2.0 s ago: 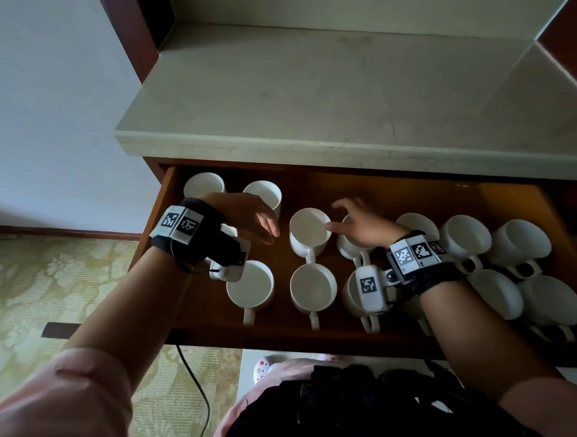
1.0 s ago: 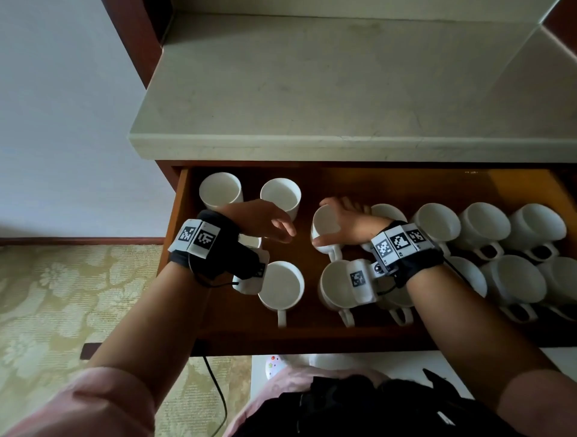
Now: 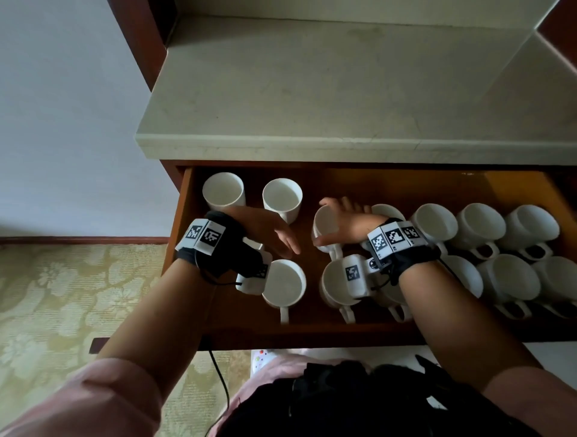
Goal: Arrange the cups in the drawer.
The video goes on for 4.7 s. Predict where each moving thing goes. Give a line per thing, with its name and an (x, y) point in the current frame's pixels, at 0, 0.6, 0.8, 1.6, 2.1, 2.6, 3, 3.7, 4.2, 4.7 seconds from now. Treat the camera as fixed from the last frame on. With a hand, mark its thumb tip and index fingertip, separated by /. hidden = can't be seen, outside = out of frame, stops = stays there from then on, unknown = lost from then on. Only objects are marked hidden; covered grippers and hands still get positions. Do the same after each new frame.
white mug with handle: (282, 199) (282, 199) (282, 199) (282, 199) (283, 199) (284, 199) (283, 200) (286, 213) (286, 220) (285, 226)
left hand: (291, 257)/(300, 254) (289, 269)/(292, 267) (290, 267)/(295, 266) (295, 269)/(303, 259) (285, 219)/(289, 196) (282, 217)/(286, 207) (283, 212)/(286, 208) (287, 226)/(287, 223) (287, 238)/(284, 235) (290, 240)/(286, 235)

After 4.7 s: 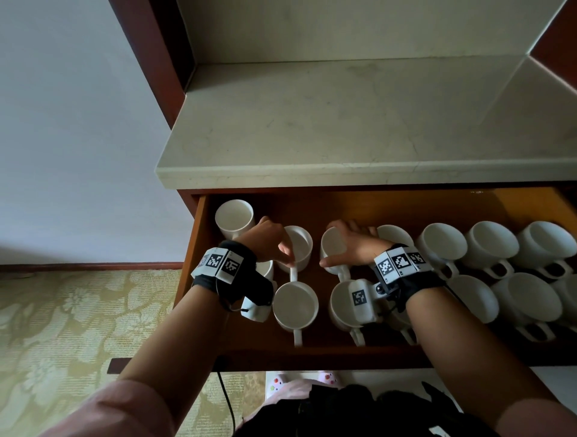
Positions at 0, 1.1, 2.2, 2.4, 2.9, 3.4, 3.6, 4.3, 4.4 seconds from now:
white mug with handle: (256, 271) (256, 271) (251, 266) (251, 266) (251, 267) (241, 289) (241, 294) (240, 305) (240, 305)
left hand: (297, 262)/(293, 256) (289, 253)/(291, 240) (247, 248)/(265, 241) (248, 246)/(263, 241) (242, 246)/(259, 240) (232, 269)/(256, 264) (228, 274)/(253, 270) (231, 285)/(253, 277) (232, 285)/(254, 277)
right hand: (320, 262)/(328, 228) (318, 263)/(328, 229) (295, 238)/(297, 226) (295, 239)/(302, 232) (292, 241)/(304, 233) stops

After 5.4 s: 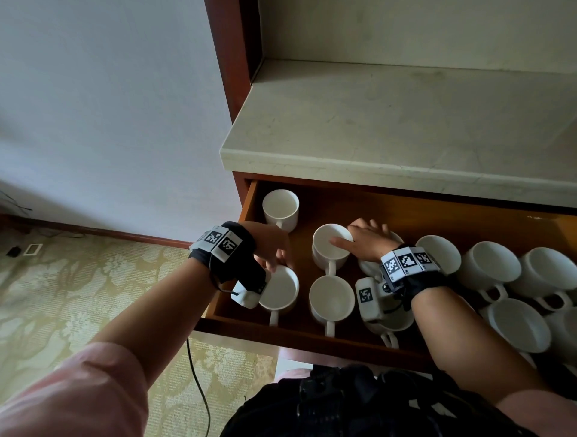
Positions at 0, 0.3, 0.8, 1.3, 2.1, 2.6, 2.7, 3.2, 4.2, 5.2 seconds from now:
white mug with handle: (281, 208) (281, 210) (282, 210) (283, 217) (285, 234) (286, 236) stops
left hand: (273, 268)/(293, 265) (287, 217)/(291, 217) (296, 221)/(286, 188) (295, 229)/(296, 199) (297, 247)/(302, 217) (298, 249)/(302, 220) (298, 250)/(302, 220) (297, 250)/(302, 220) (297, 252)/(302, 221) (298, 255)/(300, 221)

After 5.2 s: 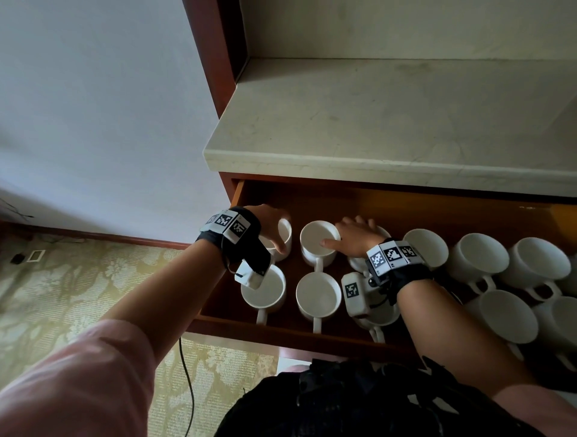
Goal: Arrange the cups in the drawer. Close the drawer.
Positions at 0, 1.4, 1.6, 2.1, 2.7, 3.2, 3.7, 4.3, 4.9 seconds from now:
dark wooden drawer: (411, 286) (411, 286) (411, 286) (411, 286) (411, 286) (411, 286) (411, 286) (415, 288) (411, 266)
left hand: (285, 252)/(288, 219) (296, 229)/(285, 207) (299, 227)/(289, 209) (303, 231)/(295, 224) (298, 227)/(287, 220) (319, 266)/(316, 252) (385, 363)/(393, 336) (382, 356)/(400, 335) (380, 314)/(397, 292)
right hand: (322, 242)/(335, 232) (321, 239)/(338, 232) (321, 238)/(339, 232) (323, 236)/(341, 229) (322, 232)/(343, 239) (359, 263)/(368, 247) (435, 360)/(422, 323) (438, 364)/(414, 331) (431, 323)/(422, 298)

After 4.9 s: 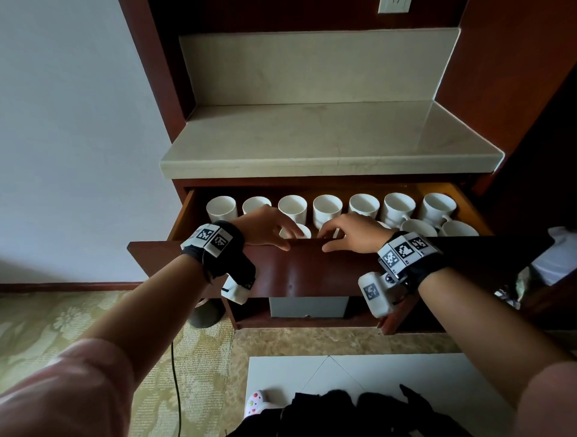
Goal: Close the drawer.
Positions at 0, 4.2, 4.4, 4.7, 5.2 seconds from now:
dark wooden drawer: (334, 245) (323, 211) (323, 211) (321, 212) (319, 214)
left hand: (288, 250)/(300, 236) (228, 161)/(239, 184) (233, 167)/(252, 177) (245, 173)/(259, 174) (249, 174)/(260, 175)

